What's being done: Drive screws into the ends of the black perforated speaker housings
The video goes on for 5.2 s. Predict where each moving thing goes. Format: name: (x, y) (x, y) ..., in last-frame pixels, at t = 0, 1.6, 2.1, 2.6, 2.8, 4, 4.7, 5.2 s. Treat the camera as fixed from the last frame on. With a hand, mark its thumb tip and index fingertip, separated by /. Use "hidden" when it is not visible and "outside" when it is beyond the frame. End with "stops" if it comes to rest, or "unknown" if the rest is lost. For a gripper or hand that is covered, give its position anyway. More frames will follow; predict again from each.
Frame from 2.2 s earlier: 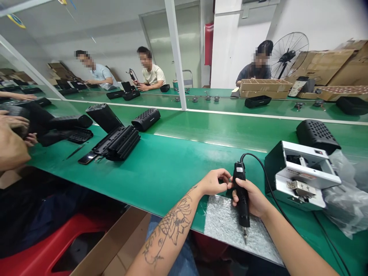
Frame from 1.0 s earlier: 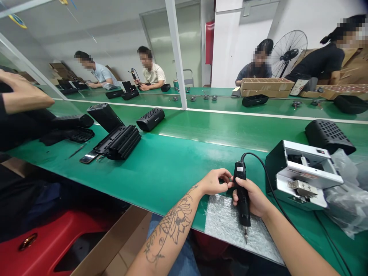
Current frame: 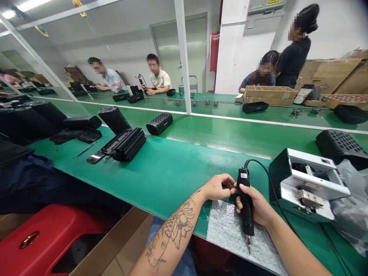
black electric screwdriver: (246, 203) (251, 203) outside outside outside outside outside outside
black perforated speaker housing: (159, 123) (177, 119) (265, 257) (282, 265) (273, 258) (266, 256) (266, 259) (260, 254)
left hand: (230, 194)/(235, 187) (179, 134)/(169, 130) (222, 239)/(214, 192) (215, 243)/(213, 195) (218, 248)/(213, 196) (220, 249)/(215, 200) (220, 248)/(215, 200) (223, 251)/(217, 203)
right hand: (238, 184)/(235, 187) (248, 186)/(239, 187) outside outside outside unknown

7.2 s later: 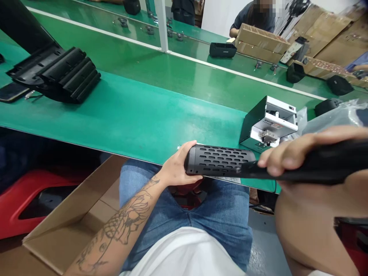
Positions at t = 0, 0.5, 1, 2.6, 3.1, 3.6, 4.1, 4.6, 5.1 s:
black electric screwdriver: (311, 163) (327, 125) (307, 172) hidden hidden outside (347, 127) outside (365, 168)
black perforated speaker housing: (221, 162) (221, 162) (220, 162) (220, 160) (221, 152) (216, 169) (222, 176) (218, 156) (218, 156)
left hand: (199, 176)/(197, 142) (199, 176)/(196, 142) (200, 178)/(196, 142) (203, 176)/(195, 138) (205, 160)/(191, 131) (214, 204)/(200, 180) (223, 197)/(249, 177) (235, 173)/(233, 142) (235, 174)/(233, 142)
right hand: (367, 156)/(314, 135) (326, 113)/(317, 120) unknown

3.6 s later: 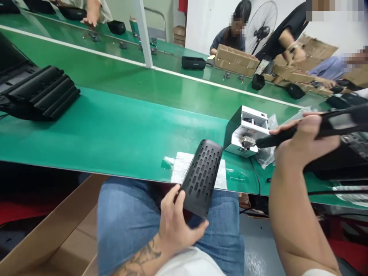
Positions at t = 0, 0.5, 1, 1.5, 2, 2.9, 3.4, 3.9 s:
black electric screwdriver: (313, 128) (300, 132) (332, 178) (306, 167) (298, 161) (320, 165) (289, 128) hidden
black perforated speaker housing: (201, 178) (208, 184) (203, 164) (203, 164) (203, 165) (205, 165) (208, 167) (209, 171)
left hand: (202, 215)/(184, 192) (209, 206)/(233, 183) (221, 180)/(216, 150) (221, 181)/(216, 150) (222, 181)/(216, 150) (221, 182)/(217, 150) (216, 191)/(222, 154) (209, 187)/(216, 154)
right hand: (309, 115)/(307, 118) (293, 122)/(288, 123) (339, 191)/(314, 164) (293, 176)/(279, 161) (286, 163)/(275, 155) (316, 162)/(302, 150) (278, 119)/(277, 125) unknown

